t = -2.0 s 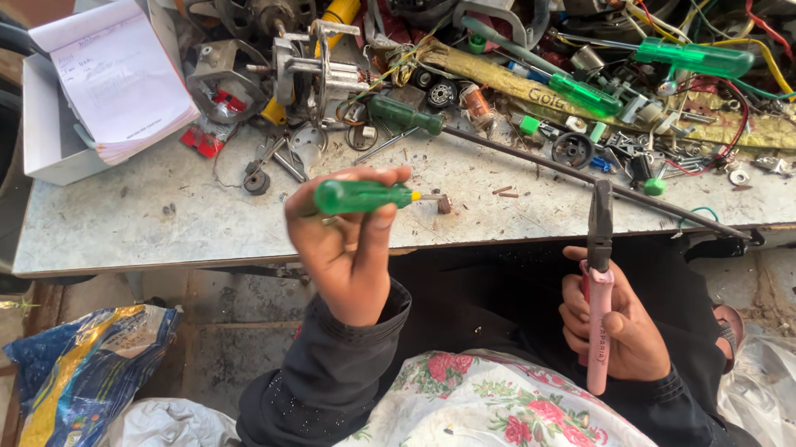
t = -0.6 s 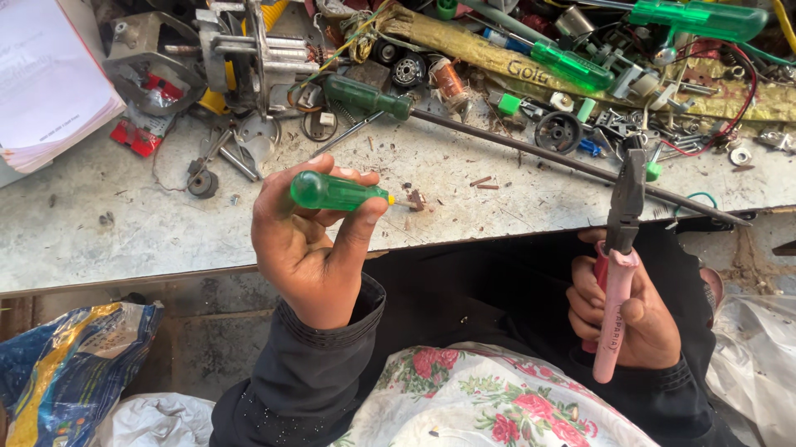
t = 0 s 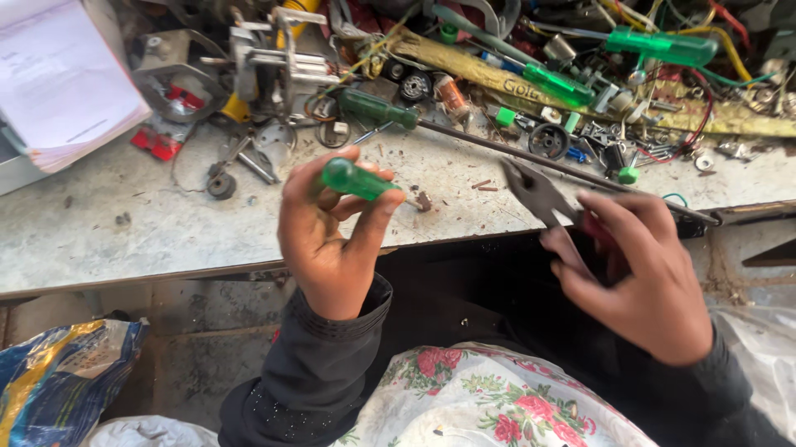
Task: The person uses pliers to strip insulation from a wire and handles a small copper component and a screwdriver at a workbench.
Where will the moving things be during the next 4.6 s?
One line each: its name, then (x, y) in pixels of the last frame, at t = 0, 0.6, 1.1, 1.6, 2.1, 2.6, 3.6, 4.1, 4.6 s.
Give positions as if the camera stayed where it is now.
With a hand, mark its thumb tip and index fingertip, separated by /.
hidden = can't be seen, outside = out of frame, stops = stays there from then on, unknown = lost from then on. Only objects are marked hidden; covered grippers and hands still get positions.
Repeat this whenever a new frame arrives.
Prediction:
small green screwdriver with yellow collar: (371, 185) (360, 206) (354, 222) (366, 222) (388, 223) (387, 215) (386, 187) (371, 199) (396, 195)
pliers with red and pink handles: (570, 227) (519, 184) (519, 184) (519, 184) (519, 184) (519, 184) (519, 184) (516, 177) (608, 137)
small brown component with copper winding: (423, 201) (423, 201) hidden hidden hidden hidden (433, 228) (424, 232) (424, 232)
left hand: (395, 198)/(338, 163) (404, 207)/(357, 165) (418, 224)/(372, 178) (424, 223)/(381, 183) (438, 225)/(410, 181) (430, 222)/(414, 174) (424, 200)/(406, 154) (419, 203)/(404, 162) (429, 201)/(409, 152)
right hand: (564, 267)/(588, 202) (452, 233)/(442, 192) (445, 243)/(441, 213) (444, 243)/(439, 214) (445, 244)/(440, 217) (441, 243)/(437, 215) (440, 248)/(434, 210) (551, 259)/(564, 178) (604, 238)/(645, 152)

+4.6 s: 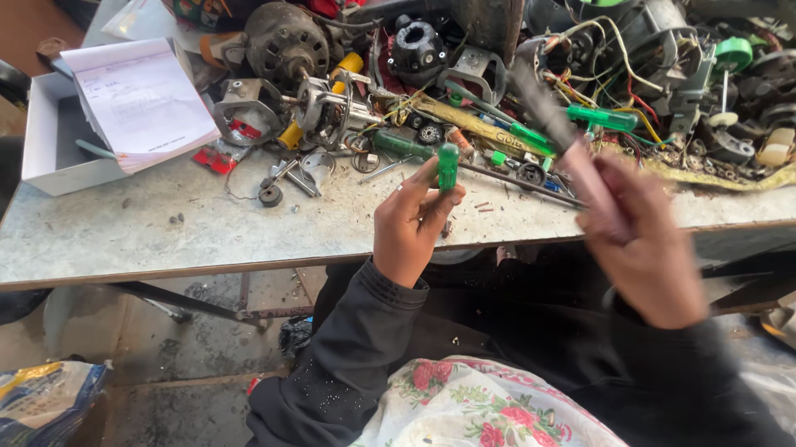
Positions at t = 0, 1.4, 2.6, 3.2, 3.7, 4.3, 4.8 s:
small green screwdriver with yellow collar: (448, 174) (438, 169) (347, 168) (351, 171) (359, 179) stops
pliers with red and pink handles: (575, 151) (586, 109) (459, 204) stops
small brown component with copper winding: (446, 228) hidden (439, 160) (510, 274) (580, 355) (622, 396) (613, 391)
left hand: (456, 197)/(441, 162) (448, 195)/(435, 164) (355, 164)/(336, 144) (353, 187)/(325, 159) (568, 374)/(593, 344) (615, 421)/(618, 384) (611, 420)/(607, 367)
right hand: (580, 217)/(600, 154) (615, 213)/(612, 139) (446, 183)/(450, 166) (523, 282)/(509, 267) (588, 347)/(569, 324) (624, 385)/(608, 360) (607, 394)/(606, 357)

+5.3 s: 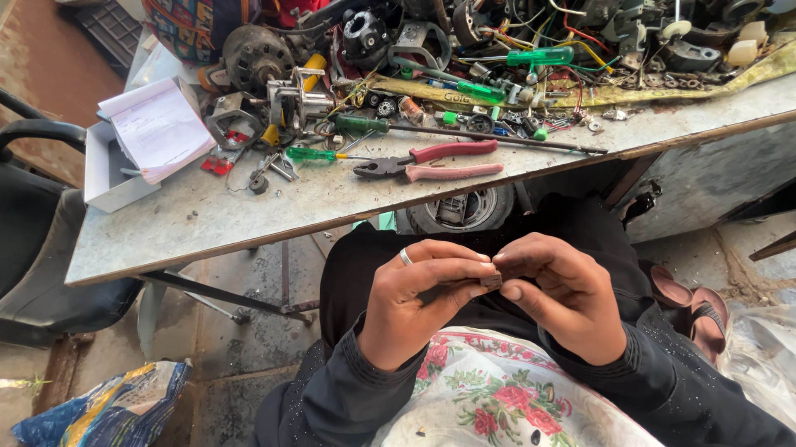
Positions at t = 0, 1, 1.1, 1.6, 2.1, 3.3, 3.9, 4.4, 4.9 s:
small brown component with copper winding: (491, 279) (487, 275) (486, 276) (498, 274) (496, 277) (485, 255) (484, 241) (488, 236) (488, 236)
left hand: (481, 290)/(488, 269) (475, 283)/(477, 257) (471, 278)/(476, 254) (484, 292)/(483, 259) (486, 292)/(482, 267) (465, 271)/(458, 234) (200, 212)/(192, 205) (194, 210)/(190, 201) (190, 201)/(192, 190)
right hand: (508, 291)/(503, 261) (509, 295)/(498, 256) (503, 300)/(496, 255) (514, 288)/(506, 255) (510, 293)/(501, 261) (500, 269)/(492, 245) (494, 249)/(488, 229) stops

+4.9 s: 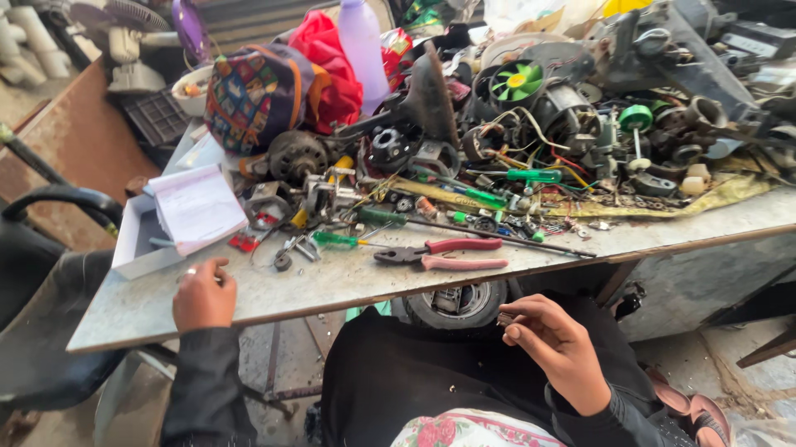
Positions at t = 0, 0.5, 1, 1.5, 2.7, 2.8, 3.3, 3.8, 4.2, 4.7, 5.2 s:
small brown component with copper winding: (506, 319) (514, 320) (527, 326) (542, 353) (593, 376) (602, 382) (611, 396) (625, 404) (620, 400) (570, 381) (533, 362)
left hand: (222, 274)/(224, 264) outside/(536, 430) outside/(524, 431) (549, 381)/(544, 347) (564, 386)/(577, 350) (574, 393)/(590, 357) (587, 407)/(606, 374) (617, 423)/(634, 390) (614, 421)/(626, 386) (570, 401)/(574, 366) (522, 366)/(531, 344)
right hand: (513, 328)/(505, 310) (521, 331)/(514, 313) (535, 337)/(527, 316) (550, 364)/(546, 335) (632, 413)/(635, 384) (641, 422)/(644, 390) (635, 427)/(637, 398) (631, 422)/(636, 399) (628, 419)/(629, 392) (579, 397)/(577, 370) (548, 382)/(543, 361)

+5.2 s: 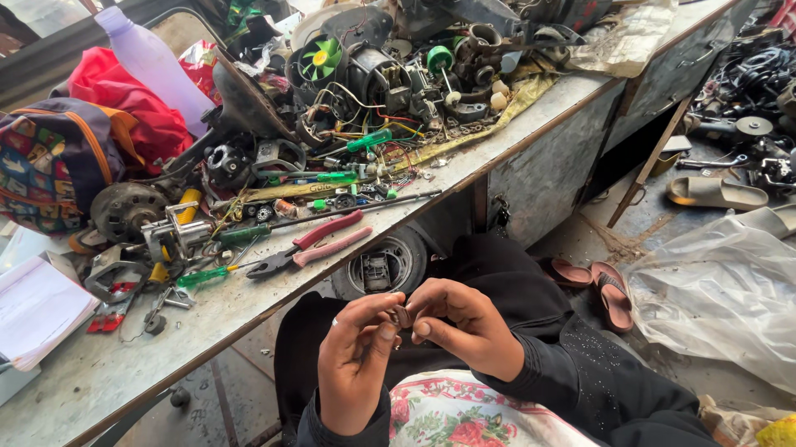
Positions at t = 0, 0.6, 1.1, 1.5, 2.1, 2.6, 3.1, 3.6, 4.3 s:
small brown component with copper winding: (402, 317) (395, 317) (360, 322) (316, 318) (299, 327) (357, 304) (382, 316) (383, 318) (383, 311)
left hand: (393, 325)/(393, 301) (397, 328)/(391, 300) (367, 332)/(358, 309) (310, 336)/(309, 313) (295, 340)/(285, 315) (359, 315)/(344, 292) (374, 324)/(368, 307) (377, 328)/(369, 313) (379, 326)/(364, 301)
right hand: (421, 327)/(412, 311) (414, 326)/(410, 317) (403, 315)/(395, 310) (382, 314)/(375, 307) (383, 325)/(379, 318) (392, 317)/(383, 303) (397, 318)/(387, 303) (397, 318)/(385, 306) (400, 316)/(396, 302)

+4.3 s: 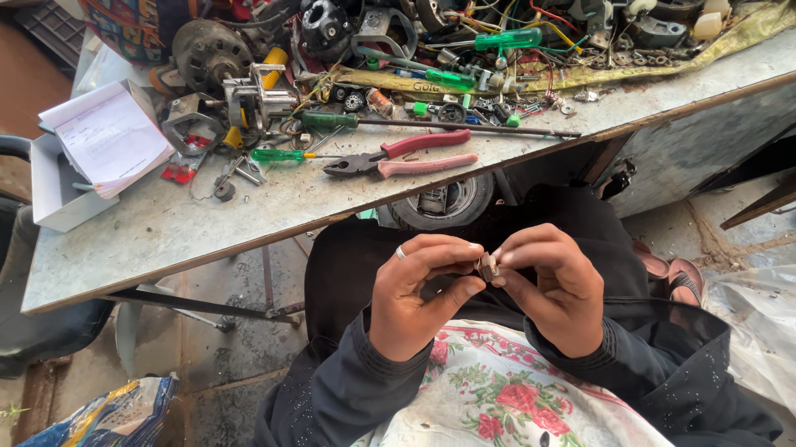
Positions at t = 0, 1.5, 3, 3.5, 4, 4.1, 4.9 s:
copper coil on white plastic bobbin: (379, 102) (379, 102) (382, 109) (408, 138) (428, 235) (435, 242) (458, 266)
left hand: (480, 284)/(473, 251) (328, 163)/(322, 145) (326, 173)/(322, 162) (338, 183)/(323, 160) (409, 245)/(414, 213) (417, 252)/(420, 220) (459, 286)/(461, 251)
right hand: (500, 276)/(504, 262) outside (387, 117)/(400, 101) (420, 144)/(418, 129) (465, 245)/(455, 217) (473, 260)/(463, 230) (483, 274)/(479, 263)

